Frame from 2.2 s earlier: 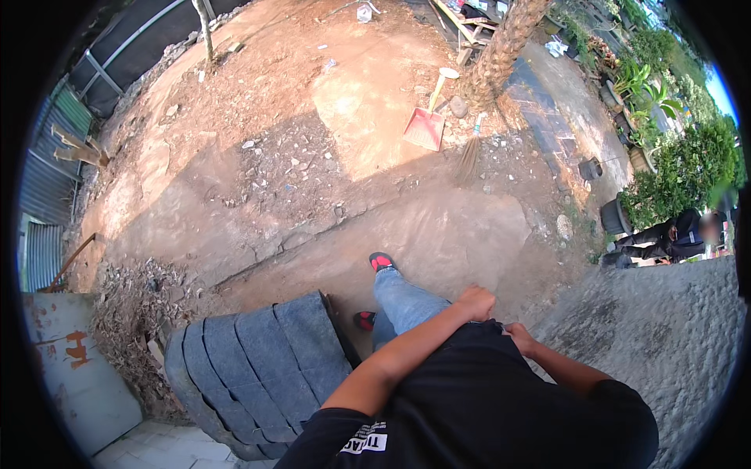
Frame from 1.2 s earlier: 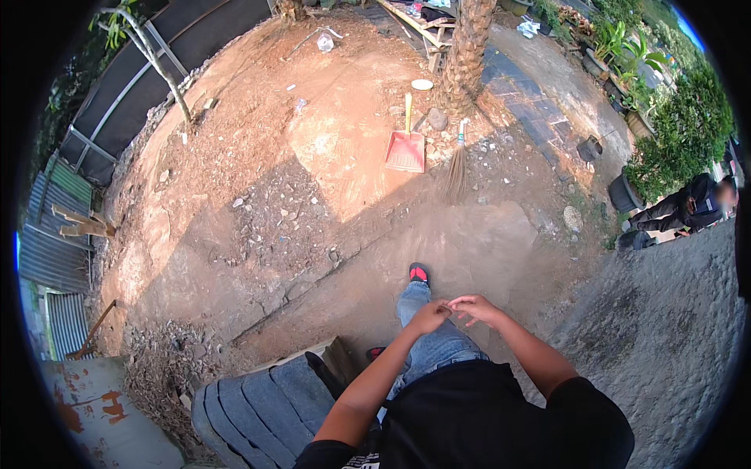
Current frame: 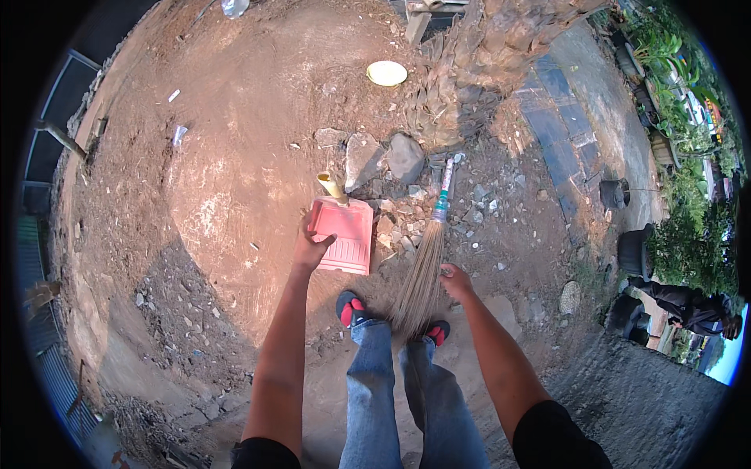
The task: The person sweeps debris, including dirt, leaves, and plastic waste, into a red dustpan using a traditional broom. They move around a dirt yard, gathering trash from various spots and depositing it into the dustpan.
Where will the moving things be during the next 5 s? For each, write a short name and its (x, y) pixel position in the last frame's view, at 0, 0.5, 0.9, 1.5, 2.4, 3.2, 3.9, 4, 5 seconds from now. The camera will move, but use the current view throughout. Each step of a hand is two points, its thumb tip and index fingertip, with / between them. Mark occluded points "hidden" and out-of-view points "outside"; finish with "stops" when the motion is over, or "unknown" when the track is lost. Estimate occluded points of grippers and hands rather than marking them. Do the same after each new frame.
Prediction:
red dustpan with yellow handle: (343, 230) (336, 230) (329, 264) (311, 281) (209, 319) (217, 313) (212, 314) (211, 313) (196, 346)
traditional stick broom: (432, 244) (431, 240) (434, 244) (461, 280) (202, 252) (260, 325) (244, 342) (241, 341) (190, 275)
left hand: (335, 236)/(312, 211) (330, 208)/(322, 198) (284, 269)/(279, 270) (279, 323)/(278, 323) (187, 358)/(192, 357) (193, 354)/(195, 353) (191, 364)/(195, 362) (190, 362)/(194, 361) (185, 389)/(190, 388)
right hand: (438, 277)/(442, 267) (435, 207)/(448, 199) (439, 208)/(441, 203) (480, 277)/(479, 277) (211, 305)/(214, 288) (272, 377)/(277, 360) (268, 368)/(260, 345) (263, 368)/(256, 345) (195, 299)/(199, 287)

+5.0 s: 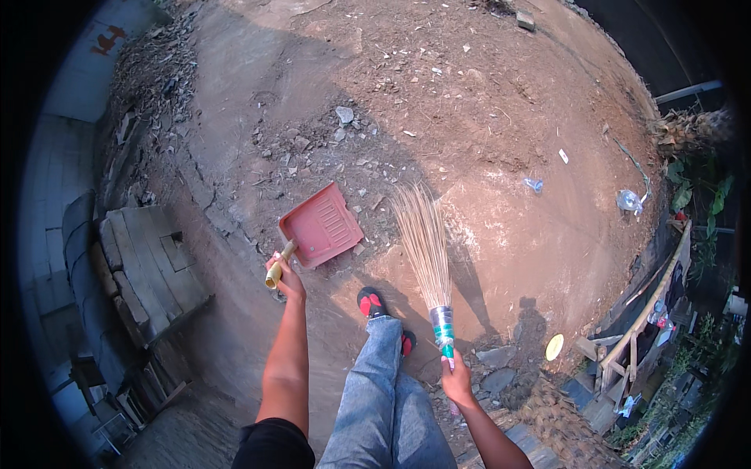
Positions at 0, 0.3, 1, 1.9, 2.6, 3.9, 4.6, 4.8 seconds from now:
red dustpan with yellow handle: (318, 227) (312, 231) (289, 247) (287, 253) (269, 237) (267, 235) (253, 247) (254, 247)
traditional stick broom: (437, 293) (418, 287) (431, 276) (363, 310) (357, 254) (389, 221) (361, 242) (346, 249)
left hand: (279, 255)/(280, 256) (281, 260)/(281, 260) (268, 278)/(268, 277) (265, 283)/(265, 284) (244, 272)/(242, 271) (244, 277)/(240, 275) (235, 286)/(231, 284) (237, 286)/(233, 283)
right hand: (444, 358)/(449, 350) (439, 345)/(442, 337) (446, 335)/(450, 328) (396, 367)/(401, 356) (383, 311)/(389, 303) (409, 287)/(415, 278) (384, 313)/(391, 302) (372, 307)/(378, 300)

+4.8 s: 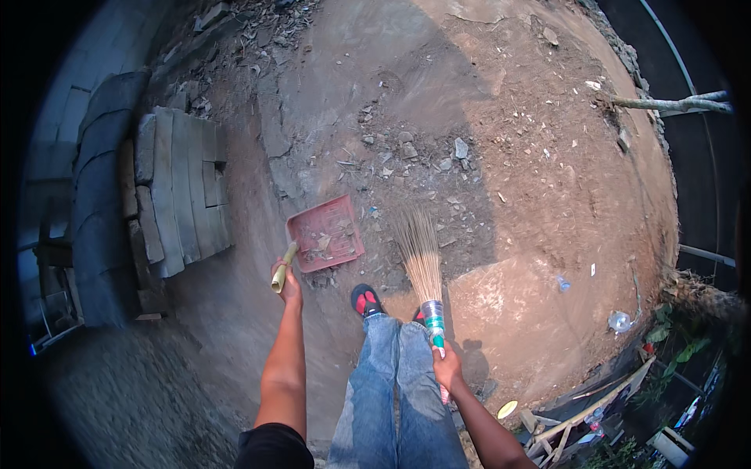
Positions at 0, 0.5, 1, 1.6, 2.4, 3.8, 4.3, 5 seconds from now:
red dustpan with yellow handle: (324, 236) (324, 239) (328, 235) (321, 234) (362, 221) (391, 210) (402, 195) (395, 178)
traditional stick broom: (428, 290) (428, 302) (378, 316) (396, 291) (465, 289) (505, 267) (463, 285) (458, 259)
left hand: (288, 268)/(285, 263) (289, 269)/(285, 263) (293, 268)/(290, 262) (287, 266)/(285, 261) (326, 246)/(323, 240) (348, 229)/(347, 222) (361, 213)/(357, 208) (354, 189)/(349, 183)
right hand: (434, 350)/(438, 344) (442, 369)/(446, 359) (414, 373)/(416, 362) (412, 353)/(417, 343) (460, 345)/(463, 341) (498, 328)/(500, 322) (477, 347)/(478, 337) (466, 321)/(468, 316)

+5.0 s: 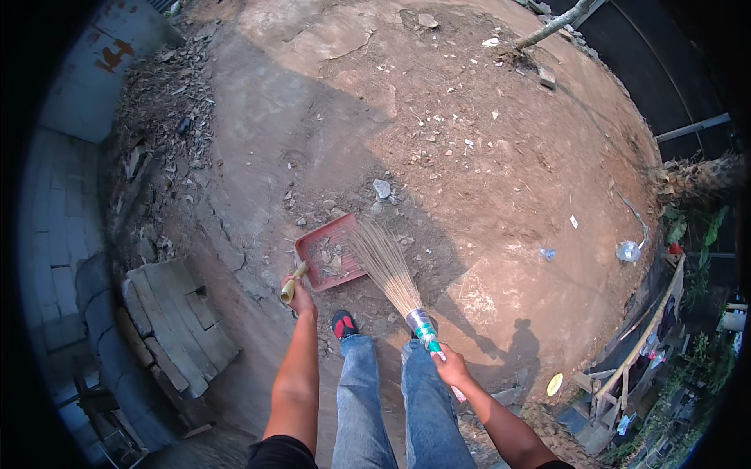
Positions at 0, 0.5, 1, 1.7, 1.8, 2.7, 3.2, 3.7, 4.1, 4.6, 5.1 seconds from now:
red dustpan with yellow handle: (329, 253) (308, 244) (301, 247) (303, 248) (306, 249) (347, 255) (354, 245) (355, 247) (345, 241) stops
traditional stick broom: (407, 301) (387, 274) (410, 282) (396, 294) (386, 294) (427, 296) (457, 253) (455, 295) (426, 281) (453, 260) (447, 284)
left hand: (299, 279)/(293, 276) (283, 272)/(278, 271) (274, 271)/(269, 269) (270, 274)/(265, 273) (270, 275)/(265, 274) (313, 279)/(308, 278) (318, 271)/(313, 271) (313, 272)/(308, 271) (313, 265)/(308, 264) (312, 261)/(307, 260) (311, 267)/(307, 267)
right hand: (435, 353)/(438, 346) (407, 329)/(413, 323) (417, 344)/(422, 335) (399, 356)/(406, 349) (393, 353)/(400, 348) (455, 346)/(458, 338) (476, 306)/(478, 298) (486, 344)/(485, 334) (460, 329)/(462, 318) (465, 316)/(470, 309) (469, 337)/(473, 327)

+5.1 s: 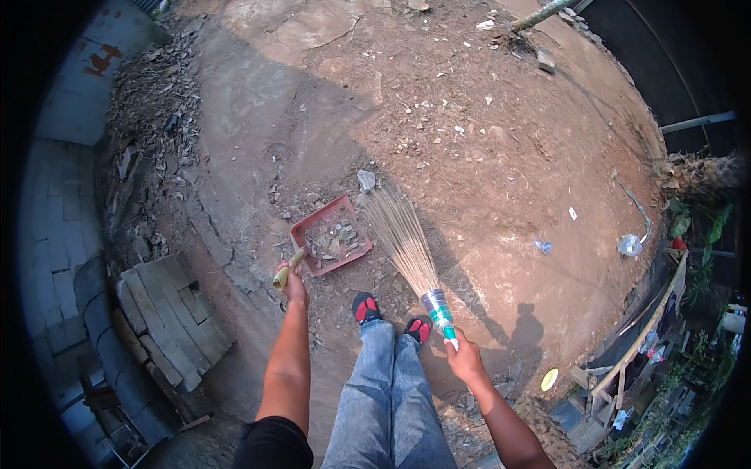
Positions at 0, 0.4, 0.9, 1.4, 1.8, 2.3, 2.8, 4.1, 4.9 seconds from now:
red dustpan with yellow handle: (329, 238) (325, 237) (355, 238) (367, 249) (360, 257) (359, 262) (367, 261) (453, 247) (502, 232)
traditional stick broom: (425, 283) (394, 304) (447, 300) (464, 311) (425, 331) (446, 312) (462, 321) (536, 315) (549, 314)
small crushed clear plastic cup: (542, 246) (542, 246) (542, 246) (542, 246) (542, 246) (542, 246) (542, 246) (542, 246) (464, 243)
left hand: (290, 265)/(285, 264) (291, 265)/(287, 265) (314, 257)/(308, 257) (317, 275)/(312, 274) (319, 285)/(313, 283) (315, 288)/(308, 286) (316, 286)/(310, 285) (404, 257)/(401, 253) (464, 232)/(462, 227)
right hand: (447, 340)/(452, 328) (428, 354)/(430, 344) (454, 357)/(458, 351) (476, 370)/(479, 361) (451, 382)/(452, 373) (458, 367)/(460, 360) (479, 379)/(479, 372) (527, 370)/(529, 364) (545, 368)/(541, 364)

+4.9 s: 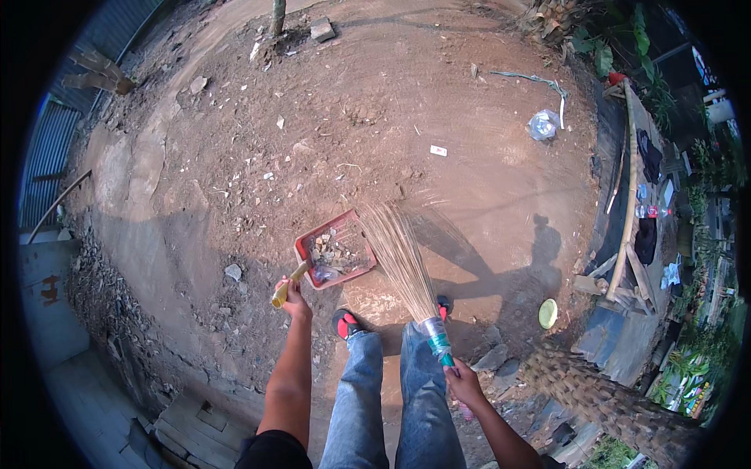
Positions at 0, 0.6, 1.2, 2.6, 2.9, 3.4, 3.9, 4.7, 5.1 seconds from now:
red dustpan with yellow handle: (333, 251) (367, 193) (376, 166) (409, 170) (451, 195) (470, 207) (469, 203) (473, 204) (485, 212)
traditional stick broom: (422, 306) (483, 184) (484, 200) (516, 236) (546, 265) (534, 283) (545, 275) (529, 282) (531, 297)
small crushed clear plastic cup: (326, 273) (357, 218) (361, 192) (387, 189) (426, 213) (448, 227) (444, 220) (444, 226) (449, 226)
small white rectangular wrapper: (438, 150) (438, 150) (413, 153) (386, 178) (422, 198) (440, 206) (435, 200) (446, 205) (457, 212)
left hand: (292, 280)/(285, 280) (320, 220)/(314, 220) (321, 178)/(316, 177) (341, 166)/(338, 164) (392, 193)/(390, 189) (430, 212)/(424, 208) (430, 209)/(426, 203) (434, 214)/(432, 211) (450, 216)/(448, 212)
right hand: (446, 368)/(444, 362) (489, 232)/(489, 234) (482, 254)/(480, 257) (516, 294)/(511, 296) (535, 303)/(532, 307) (546, 332)/(543, 330) (543, 319)/(540, 322) (522, 323)/(520, 325) (528, 345)/(522, 347)

